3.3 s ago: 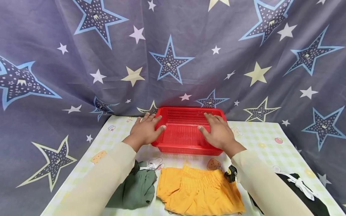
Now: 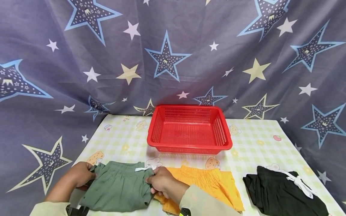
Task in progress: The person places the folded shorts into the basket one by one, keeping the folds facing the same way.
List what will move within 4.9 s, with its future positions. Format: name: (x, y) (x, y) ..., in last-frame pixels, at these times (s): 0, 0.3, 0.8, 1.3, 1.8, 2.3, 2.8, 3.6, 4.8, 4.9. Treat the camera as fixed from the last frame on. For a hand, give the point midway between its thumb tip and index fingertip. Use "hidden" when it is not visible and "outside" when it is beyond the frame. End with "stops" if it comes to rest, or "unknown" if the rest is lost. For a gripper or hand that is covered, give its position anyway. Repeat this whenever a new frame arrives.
green folded shorts: (119, 186) (122, 182) (125, 172) (131, 158) (152, 146) (170, 139) (182, 134) (187, 128) (187, 134) (186, 134)
left hand: (93, 174) (93, 172) (90, 163) (95, 152) (117, 140) (139, 133) (152, 128) (158, 121) (162, 128) (162, 128)
right hand: (144, 179) (147, 175) (149, 162) (157, 148) (174, 137) (190, 133) (201, 128) (204, 126) (202, 136) (202, 136)

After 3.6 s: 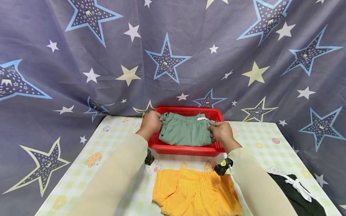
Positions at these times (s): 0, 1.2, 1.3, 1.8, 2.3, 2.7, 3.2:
green folded shorts: (187, 130) (186, 136) stops
left hand: (158, 122) (161, 130) (161, 130) (162, 131) (165, 128) (162, 139) (151, 172)
right hand: (204, 128) (201, 138) (201, 138) (203, 133) (208, 126) (212, 135) (221, 164)

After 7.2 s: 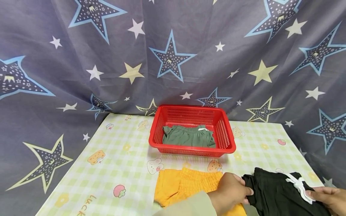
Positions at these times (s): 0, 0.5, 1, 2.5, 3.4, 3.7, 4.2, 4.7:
black folded shorts with white drawstring: (284, 193) (280, 183) (258, 168) (197, 135) (191, 130) (190, 132) (190, 135) (191, 135)
left hand: (242, 188) (236, 171) (217, 155) (168, 128) (166, 123) (166, 125) (167, 125) (164, 125)

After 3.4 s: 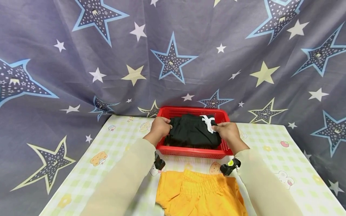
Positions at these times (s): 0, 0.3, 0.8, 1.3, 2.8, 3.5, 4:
left hand: (167, 124) (168, 126) (168, 126) (166, 126) (155, 186) (158, 185) (156, 181)
right hand: (209, 127) (208, 129) (208, 129) (216, 129) (230, 191) stops

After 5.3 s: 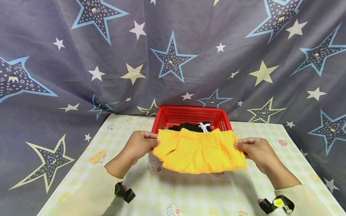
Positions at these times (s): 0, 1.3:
yellow folded shorts: (198, 151) (194, 129)
left hand: (156, 140) (158, 120)
right hand: (228, 144) (218, 125)

